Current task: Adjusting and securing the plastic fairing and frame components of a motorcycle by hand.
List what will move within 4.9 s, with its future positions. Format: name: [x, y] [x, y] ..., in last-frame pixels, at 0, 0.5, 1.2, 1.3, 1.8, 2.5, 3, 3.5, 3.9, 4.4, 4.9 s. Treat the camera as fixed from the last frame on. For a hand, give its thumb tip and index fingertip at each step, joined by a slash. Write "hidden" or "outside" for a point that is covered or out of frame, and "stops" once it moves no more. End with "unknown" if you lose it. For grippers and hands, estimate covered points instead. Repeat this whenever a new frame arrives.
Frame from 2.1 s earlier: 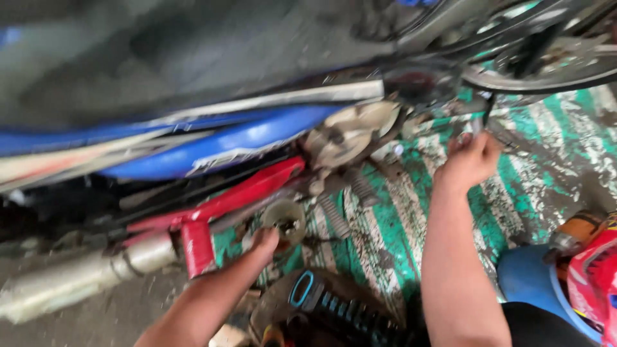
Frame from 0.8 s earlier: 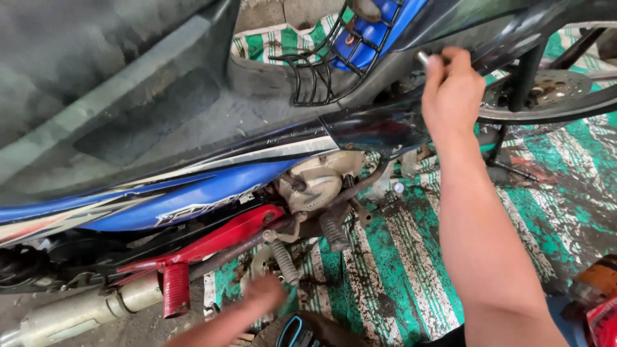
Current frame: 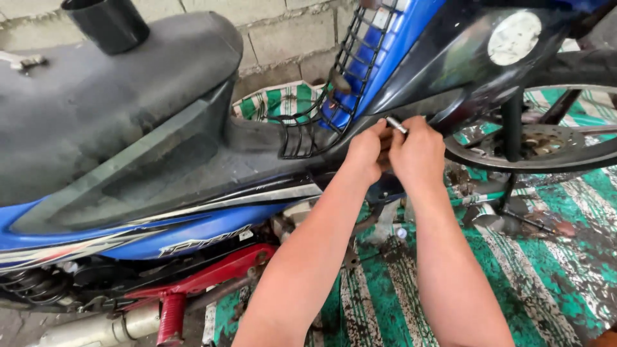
chrome socket: [396, 125] [387, 127] [386, 132] [386, 132] [389, 134] [389, 131] hidden hidden hidden [390, 134] [388, 137]
left hand: [382, 118]/[393, 128] [375, 122]/[380, 130] [376, 116]/[384, 124] [378, 119]/[382, 129] [382, 117]/[387, 129] [382, 114]/[389, 128] [381, 107]/[394, 121] [380, 111]/[391, 118] [381, 115]/[389, 124] [384, 121]/[388, 129] [384, 124]/[385, 131]
right hand: [398, 134]/[405, 132] [386, 139]/[395, 137] [381, 127]/[389, 142] [378, 128]/[389, 141] [383, 128]/[393, 142] [384, 132]/[393, 140] [386, 128]/[392, 135] [385, 125]/[387, 141] [384, 131]/[391, 140] [381, 136]/[392, 142] [383, 144]/[392, 149]

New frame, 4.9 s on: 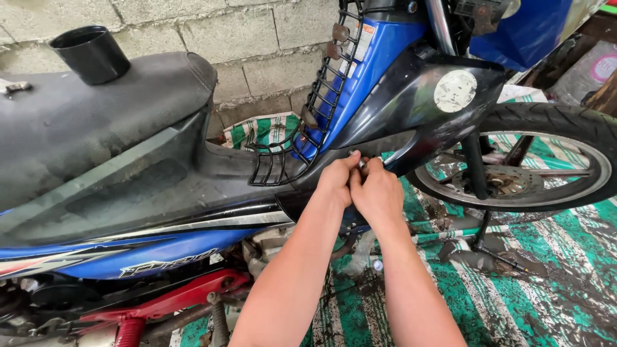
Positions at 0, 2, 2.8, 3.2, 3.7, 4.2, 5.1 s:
chrome socket: [362, 164] [172, 324] hidden hidden hidden hidden hidden
left hand: [360, 151]/[362, 157] [156, 338]/[178, 319] outside unknown
right hand: [356, 170]/[365, 175] outside outside unknown

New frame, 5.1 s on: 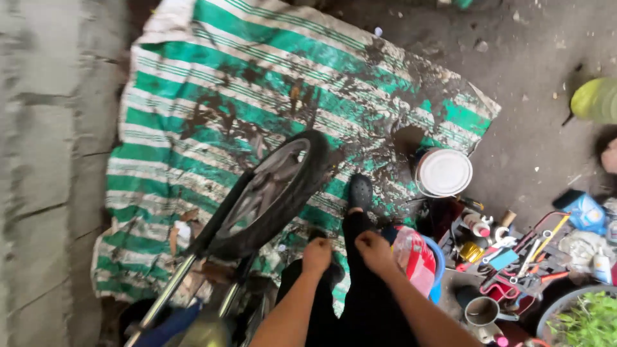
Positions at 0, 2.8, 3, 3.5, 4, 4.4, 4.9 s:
left hand: [327, 239]/[328, 244] outside outside outside/[273, 5] [140, 93]/[142, 100] [40, 77]/[47, 78] outside
right hand: [357, 243]/[357, 241] [504, 28]/[503, 27] outside outside outside [25, 5]/[32, 7] outside

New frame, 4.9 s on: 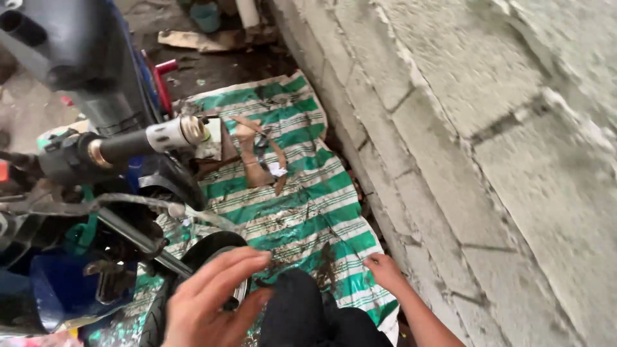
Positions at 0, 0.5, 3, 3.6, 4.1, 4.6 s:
black plastic cup: [23, 29] [23, 29] [23, 29] [23, 29] [23, 29] [27, 49]
left hand: [269, 293]/[263, 262] [215, 212]/[181, 171] [199, 123]/[209, 134] [214, 124]/[215, 132] [225, 128]/[222, 134] [188, 117]/[182, 121]
right hand: [367, 263]/[366, 265] [288, 173]/[284, 175] [214, 118]/[217, 120] [186, 72]/[188, 71] [107, 77]/[84, 63] [104, 89]/[53, 67]

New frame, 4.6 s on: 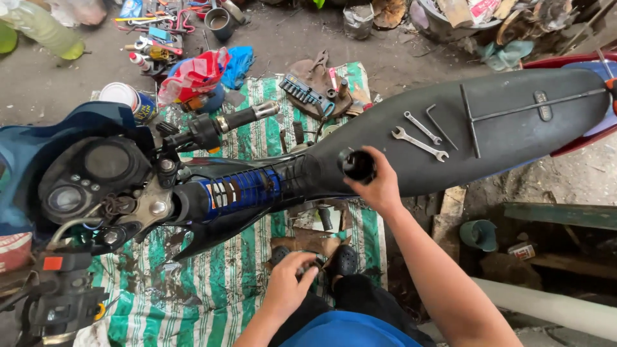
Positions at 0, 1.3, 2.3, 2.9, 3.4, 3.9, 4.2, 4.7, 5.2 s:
black plastic cup: [359, 166] [400, 257] [362, 275] [337, 263] [378, 141] [367, 144] stops
small metal screw: hidden hidden hidden hidden [301, 224] [313, 215] [333, 227] [331, 231] [329, 240]
left hand: [314, 268]/[315, 256] [370, 246]/[367, 241] [331, 257]/[328, 252] [324, 246]/[322, 245] [304, 229]/[305, 232] [311, 215]/[316, 221] [328, 223]/[335, 225] [316, 224]/[322, 221] [318, 246]/[324, 236]
right hand: [350, 182]/[365, 149] [349, 263]/[368, 218] [333, 278]/[331, 241] [325, 268]/[327, 229] [365, 155]/[389, 135] [356, 216]/[353, 210] [341, 234]/[334, 220] [340, 237]/[338, 228] [337, 251]/[338, 243]

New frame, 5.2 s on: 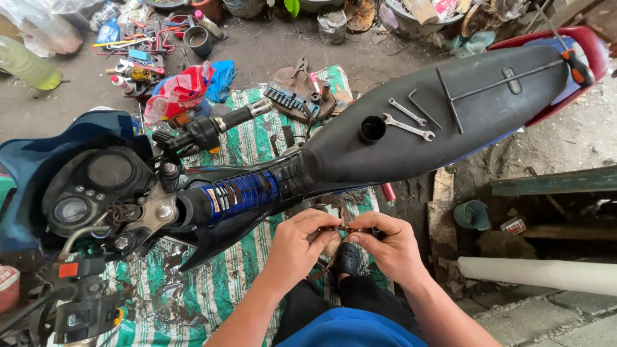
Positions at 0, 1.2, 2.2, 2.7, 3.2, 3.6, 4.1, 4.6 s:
small metal screw: [342, 228] [336, 236] [341, 235] [344, 238] [340, 241] [336, 258] [343, 245] [342, 241]
left hand: [333, 236]/[338, 224] [336, 237]/[332, 233] [332, 234]/[337, 227] [337, 243]/[339, 233] [335, 243]/[331, 242] [333, 259]/[331, 256] [340, 246]/[338, 242] [336, 239]/[340, 236]
right hand: [351, 239]/[351, 231] [346, 239]/[338, 235] [352, 246]/[350, 233] [353, 241]/[350, 238] [347, 247]/[347, 239] [342, 258]/[340, 259] [346, 250]/[346, 246] [345, 247]/[348, 242]

